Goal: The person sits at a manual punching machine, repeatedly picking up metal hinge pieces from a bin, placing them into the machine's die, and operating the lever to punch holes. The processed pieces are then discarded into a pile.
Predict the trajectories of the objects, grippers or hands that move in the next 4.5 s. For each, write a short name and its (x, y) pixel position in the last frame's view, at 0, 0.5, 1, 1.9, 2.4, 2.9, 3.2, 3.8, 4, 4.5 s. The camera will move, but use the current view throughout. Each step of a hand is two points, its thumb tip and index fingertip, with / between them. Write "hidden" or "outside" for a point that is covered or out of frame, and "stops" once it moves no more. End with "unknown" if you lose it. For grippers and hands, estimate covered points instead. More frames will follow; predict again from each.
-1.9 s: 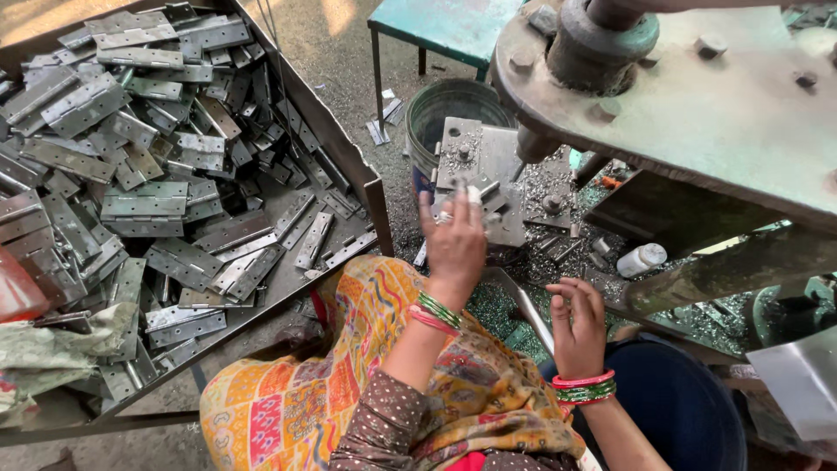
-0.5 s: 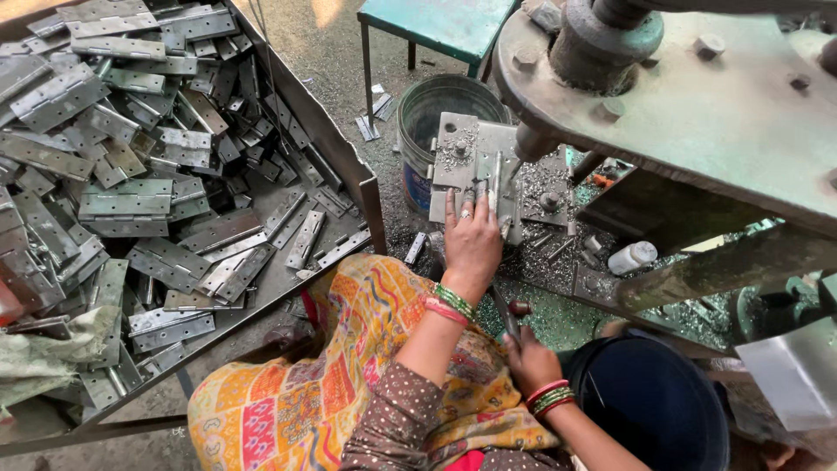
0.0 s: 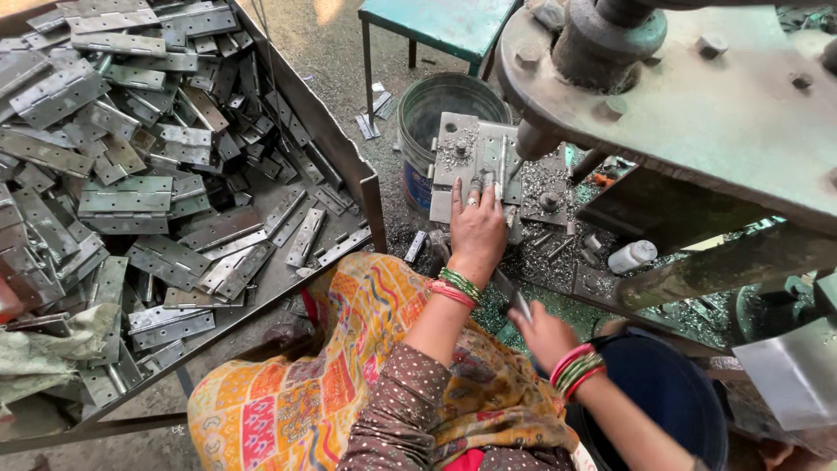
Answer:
metal lever handle: (515, 298) (515, 287) (517, 295) (513, 313) (506, 280) (507, 274) (508, 283) (518, 291) (516, 289) (507, 311)
steel hinge: (497, 167) (506, 167) (505, 147) stops
steel hinge: (305, 237) (305, 237) (305, 237) (305, 237) (310, 224) (306, 220) (289, 215) (495, 214) (498, 203) (500, 196)
left hand: (495, 213)/(492, 197) (492, 258)/(473, 210) (519, 196)/(492, 181) (421, 231)/(411, 213) (308, 239)/(304, 232) (313, 235)/(301, 230) (295, 226)/(275, 227) (507, 257)/(507, 232) (502, 245)/(501, 211) (493, 235)/(489, 223)
right hand: (517, 314)/(533, 318) (518, 310)/(538, 316) (515, 317)/(534, 318) (509, 340)/(527, 336) (531, 294)/(542, 290) (538, 285)/(545, 287) (531, 286)/(536, 285) (526, 294)/(529, 290) (526, 295)/(530, 292) (498, 338)/(517, 328)

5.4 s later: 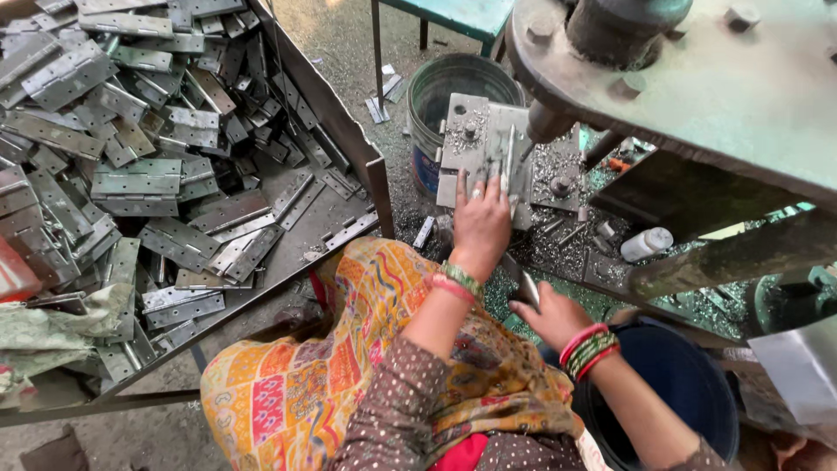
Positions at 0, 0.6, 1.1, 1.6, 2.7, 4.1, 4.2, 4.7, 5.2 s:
metal lever handle: (521, 279) (520, 278) (516, 293) (530, 292) (530, 292) (523, 283) (522, 290) (521, 293) (519, 307)
steel hinge: (505, 160) (507, 136) (506, 138) (520, 226) (505, 195) (508, 180) (507, 175) (507, 179) (512, 160)
left hand: (499, 204)/(498, 198) (497, 180)/(495, 172) (497, 178)/(495, 166) (508, 248)/(510, 235) (505, 231)/(498, 199) (499, 213)/(496, 190) (506, 205)/(497, 186) (502, 217)/(497, 195) (506, 208)/(501, 193)
right hand: (515, 310)/(541, 303) (516, 313)/(541, 308) (517, 314)/(531, 310) (558, 283)/(566, 266) (553, 285)/(553, 274) (516, 319)/(545, 306) (517, 318)/(540, 305) (512, 325)/(541, 307) (512, 334)/(536, 322)

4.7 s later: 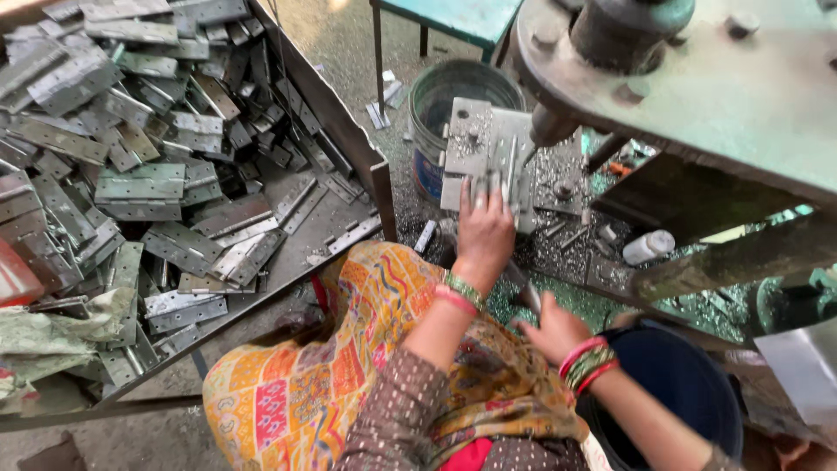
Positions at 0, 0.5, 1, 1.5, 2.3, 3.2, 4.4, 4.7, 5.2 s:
metal lever handle: (523, 285) (521, 299) (520, 298) (520, 272) (532, 266) (530, 268) (517, 295) (528, 269) (524, 269)
steel hinge: (509, 170) (514, 151) (504, 133) (510, 119) stops
steel hinge: (247, 256) (247, 256) (247, 256) (247, 256) (254, 250) (460, 169) (505, 175) (507, 171) (506, 165)
left hand: (504, 208)/(499, 186) (508, 199)/(503, 185) (503, 170)/(500, 154) (340, 231)/(332, 220) (263, 245)/(262, 240) (452, 203)/(445, 170) (503, 211)/(499, 183) (505, 205)/(500, 182) (516, 196)/(501, 181)
right hand: (514, 317)/(544, 299) (514, 327)/(538, 314) (516, 330)/(535, 320) (543, 287)/(551, 279) (561, 278)/(570, 280) (525, 293)/(545, 269) (516, 328)/(529, 313) (525, 298)/(550, 290) (520, 296)/(545, 287)

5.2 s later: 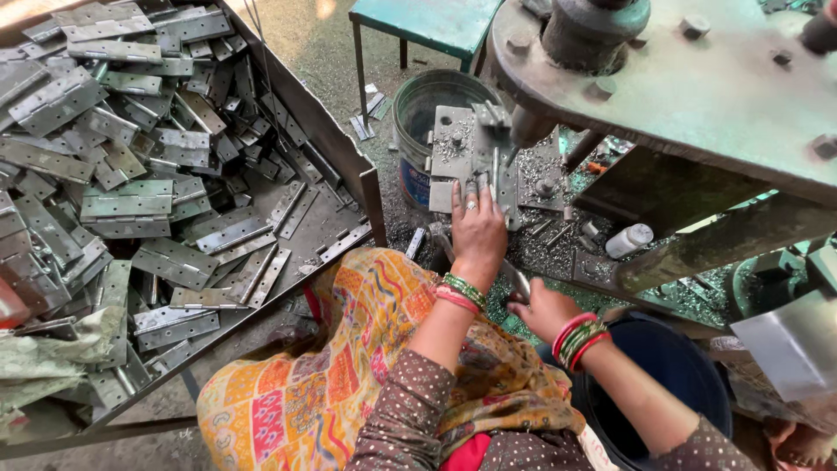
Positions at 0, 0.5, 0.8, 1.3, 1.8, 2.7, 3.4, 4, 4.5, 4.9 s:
metal lever handle: (515, 279) (511, 301) (517, 287) (516, 279) (511, 300) (518, 278) (535, 285) (535, 285) (515, 289) (517, 290)
steel hinge: (493, 179) (491, 172) (491, 171) (492, 161) (493, 156) (498, 165) (492, 183) (500, 190) stops
left hand: (504, 208)/(489, 195) (493, 209)/(486, 191) (492, 212)/(486, 194) (491, 208)/(488, 193) (491, 202)/(488, 190) (502, 214)/(496, 198) (521, 194)/(518, 194) (507, 227)/(487, 192) (502, 227)/(491, 200) (494, 218)/(489, 194)
right hand: (513, 305)/(536, 295) (512, 324)/(529, 314) (519, 307)/(534, 303) (517, 298)/(534, 295) (510, 321)/(528, 312) (535, 286)/(539, 271) (557, 275)/(556, 269) (556, 276)/(551, 272) (520, 311)/(535, 300) (513, 317)/(534, 304)

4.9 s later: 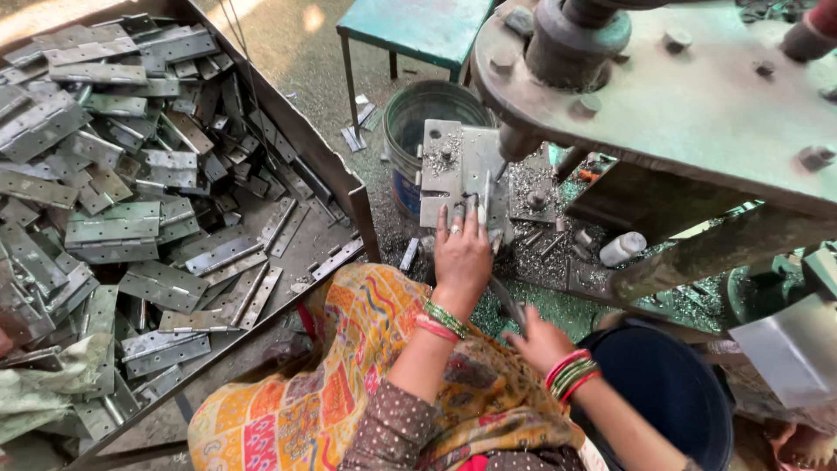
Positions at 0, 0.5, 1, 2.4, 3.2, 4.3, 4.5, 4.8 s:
metal lever handle: (507, 301) (502, 314) (500, 314) (501, 308) (516, 295) (513, 274) (510, 276) (511, 283)
steel hinge: (484, 200) (478, 186) (479, 182) (478, 148) (474, 166) (475, 158) stops
steel hinge: (252, 294) (252, 294) (252, 294) (252, 294) (252, 294) (262, 281) (260, 282) (269, 255)
left hand: (480, 231)/(475, 207) (478, 222)/(470, 200) (476, 228)/(471, 212) (472, 197)/(470, 186) (475, 210)/(472, 202) (247, 284)/(239, 271) (256, 282)/(255, 271) (259, 277)/(254, 252)
right hand: (504, 329)/(525, 315) (501, 340)/(517, 325) (499, 339)/(516, 329) (498, 342)/(517, 327) (524, 320)/(531, 294) (567, 295)/(569, 298) (555, 291)/(555, 293) (523, 300)/(530, 284)

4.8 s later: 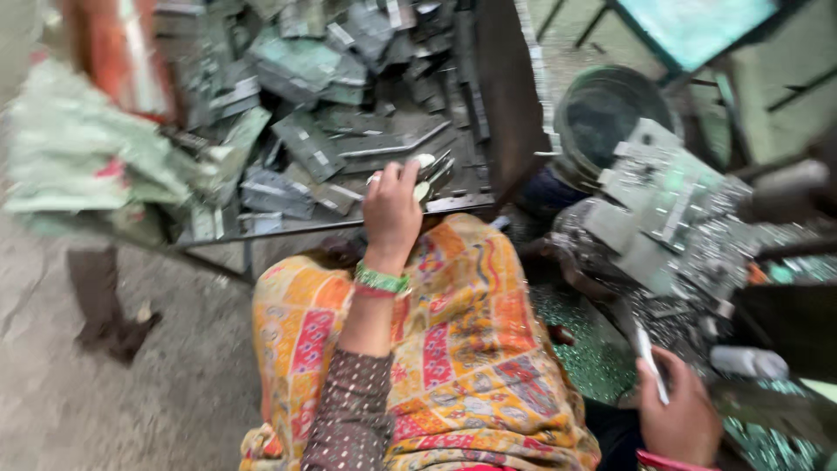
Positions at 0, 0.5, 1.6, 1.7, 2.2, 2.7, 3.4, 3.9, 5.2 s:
metal lever handle: (640, 338) (638, 340) (632, 336) (631, 337) (626, 336) (614, 351) (598, 355) (612, 338) (611, 342)
steel hinge: (432, 174) (651, 234) (660, 260) (662, 261) (670, 240) (674, 245) (678, 253) (680, 234) (685, 223)
left hand: (406, 188)/(417, 162) (636, 260)/(635, 205) (651, 270)/(648, 241) (650, 275)/(650, 243) (665, 255)/(656, 230) (648, 277)/(647, 255) (643, 281)/(644, 258) (647, 267)/(651, 242) (647, 263)/(653, 238)
right hand: (643, 362)/(656, 349) (635, 367)/(651, 353) (615, 362)/(643, 359) (614, 363)/(643, 360) (613, 368)/(640, 370) (602, 376)/(621, 378) (584, 378)/(605, 389) (599, 366)/(621, 373) (593, 367)/(621, 370)

